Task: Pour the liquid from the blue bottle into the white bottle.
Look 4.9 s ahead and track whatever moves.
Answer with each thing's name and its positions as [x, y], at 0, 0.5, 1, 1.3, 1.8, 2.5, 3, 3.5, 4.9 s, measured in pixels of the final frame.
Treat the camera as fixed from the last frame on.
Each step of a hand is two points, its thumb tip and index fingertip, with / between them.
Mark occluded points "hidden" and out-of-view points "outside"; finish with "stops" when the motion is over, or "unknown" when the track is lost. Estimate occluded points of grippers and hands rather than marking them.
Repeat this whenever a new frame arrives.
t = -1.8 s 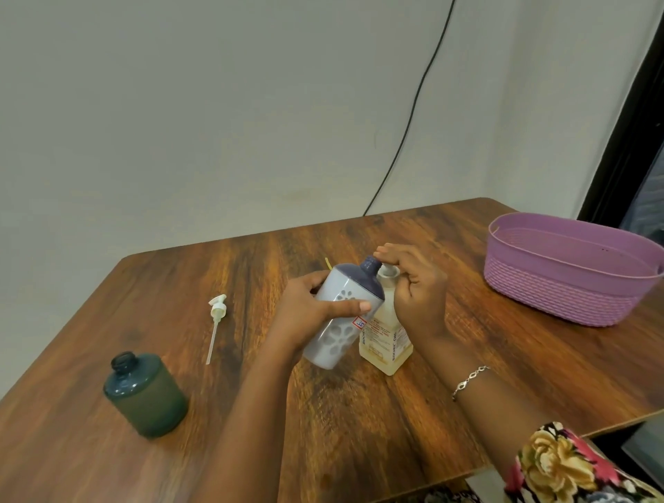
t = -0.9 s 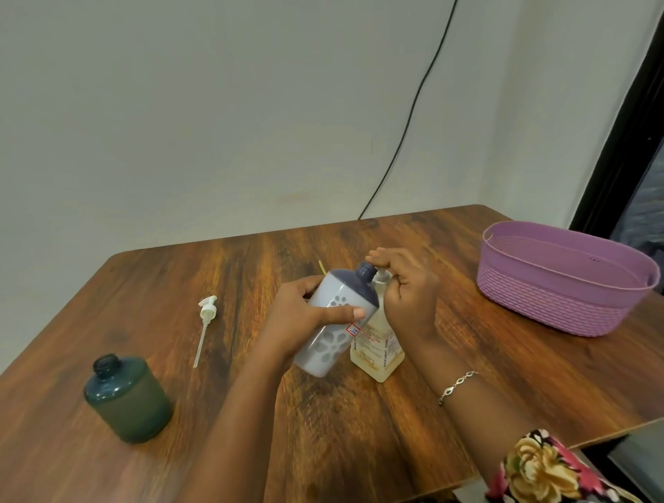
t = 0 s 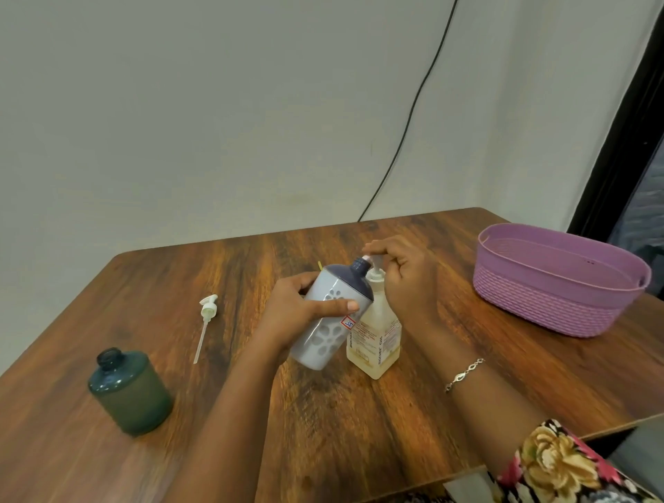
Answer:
right hand: [392, 253]/[365, 248] [391, 263]/[364, 253] [389, 271]/[365, 256] [391, 262]/[365, 246] [393, 254]/[368, 245] [390, 260]/[364, 248] [390, 255]/[363, 245] [392, 252]/[367, 246] [384, 265]/[365, 257]

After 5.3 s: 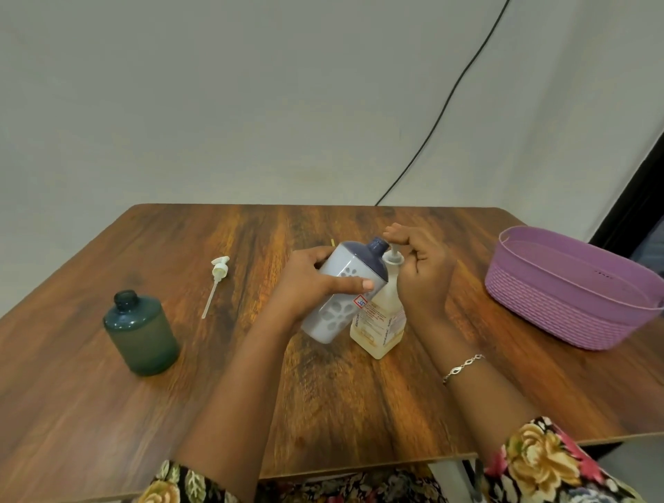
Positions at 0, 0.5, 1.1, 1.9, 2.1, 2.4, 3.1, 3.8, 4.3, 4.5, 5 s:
white flower-patterned bottle with purple-blue top: [344, 290] [345, 289] [349, 288] [345, 290] [346, 288] [351, 286] [352, 286] [350, 280] [350, 277] [348, 284] [348, 282]
left hand: [370, 287]/[355, 265] [371, 284]/[356, 262] [374, 283]/[358, 261] [372, 285]/[357, 263] [375, 286]/[359, 259] [377, 280]/[363, 257] [381, 278]/[363, 260] [379, 273]/[363, 252] [380, 272]/[363, 250] [377, 279]/[361, 258] [377, 277]/[358, 257]
right hand: [411, 242]/[387, 230] [416, 238]/[390, 226] [409, 245]/[388, 226] [413, 246]/[388, 237] [411, 241]/[387, 226] [393, 229]/[390, 225] [400, 234]/[395, 227] [395, 232]/[393, 229] [394, 235]/[393, 230] [390, 243]/[390, 236] [396, 242]/[390, 235]

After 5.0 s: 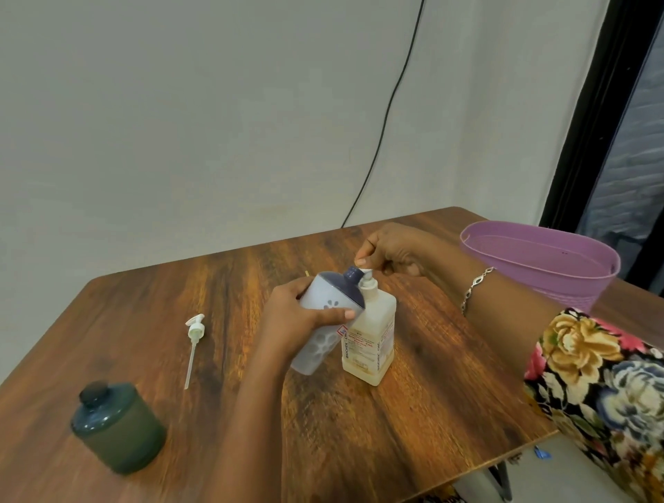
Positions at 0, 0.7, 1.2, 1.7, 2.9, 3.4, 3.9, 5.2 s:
right hand: [366, 268]/[359, 263] [358, 265]/[357, 264] [357, 267]/[358, 265] [357, 266]/[357, 266] [354, 255]/[354, 255] [355, 255]/[354, 254] [352, 255]/[354, 254] [351, 259]/[352, 259]

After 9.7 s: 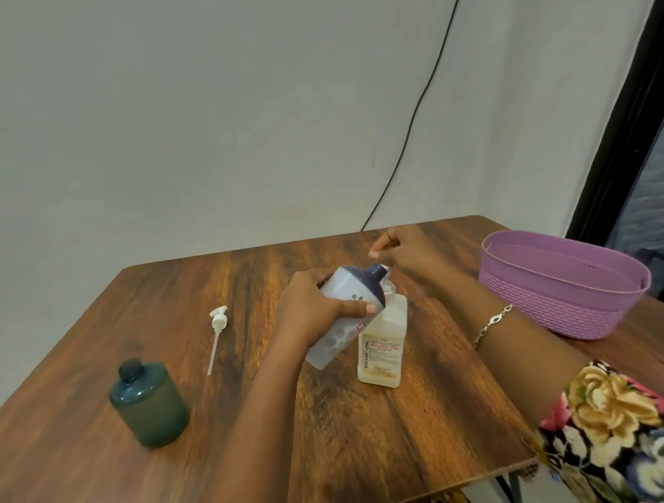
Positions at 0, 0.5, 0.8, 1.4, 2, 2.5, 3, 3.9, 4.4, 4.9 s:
white flower-patterned bottle with purple-blue top: [345, 315] [344, 316] [346, 323] [345, 323] [346, 324] [347, 324] [345, 324] [346, 322] [350, 328] [354, 336]
translucent white pump bottle with yellowish liquid: [383, 338] [382, 337] [382, 335] [382, 335] [387, 335] [389, 337] [387, 336] [388, 336] [391, 339] [395, 353]
left hand: [376, 305]/[352, 283] [374, 306]/[351, 286] [376, 311]/[354, 294] [375, 313]/[350, 288] [374, 310]/[353, 294] [376, 312]/[354, 294] [373, 309]/[352, 293] [374, 309]/[354, 293] [372, 320]/[357, 291] [377, 347]/[352, 295]
right hand: [369, 253]/[371, 252] [368, 250]/[371, 251] [368, 259]/[371, 260] [367, 258]/[369, 260] [366, 261]/[370, 262] [367, 262]/[369, 263] [365, 259]/[368, 260] [364, 257]/[367, 258] [367, 250]/[367, 250] [396, 257]/[385, 244]

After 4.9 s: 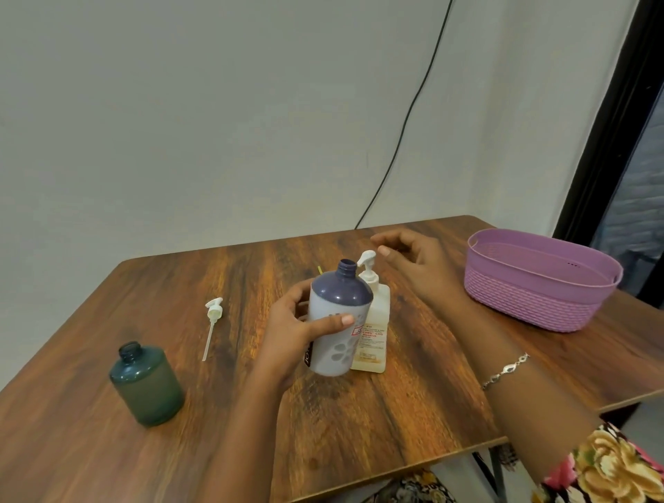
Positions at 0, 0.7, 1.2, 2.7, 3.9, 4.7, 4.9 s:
white flower-patterned bottle with purple-blue top: [338, 320] [394, 321] [400, 330] [315, 350] [316, 332] [313, 324] [313, 317]
translucent white pump bottle with yellowish liquid: [373, 325] [373, 325] [362, 322] [255, 335] [248, 366] stops
left hand: [359, 329]/[337, 283] [404, 317]/[384, 279] [377, 317]/[359, 275] [283, 321]/[230, 312] [253, 297]/[248, 274] [257, 297]/[263, 286] [256, 293]/[261, 281]
right hand: [379, 248]/[370, 236] [380, 350]/[395, 282] [396, 355]/[398, 292] [308, 379]/[312, 308] [303, 356]/[308, 287] [301, 346]/[303, 284] [301, 341]/[302, 278]

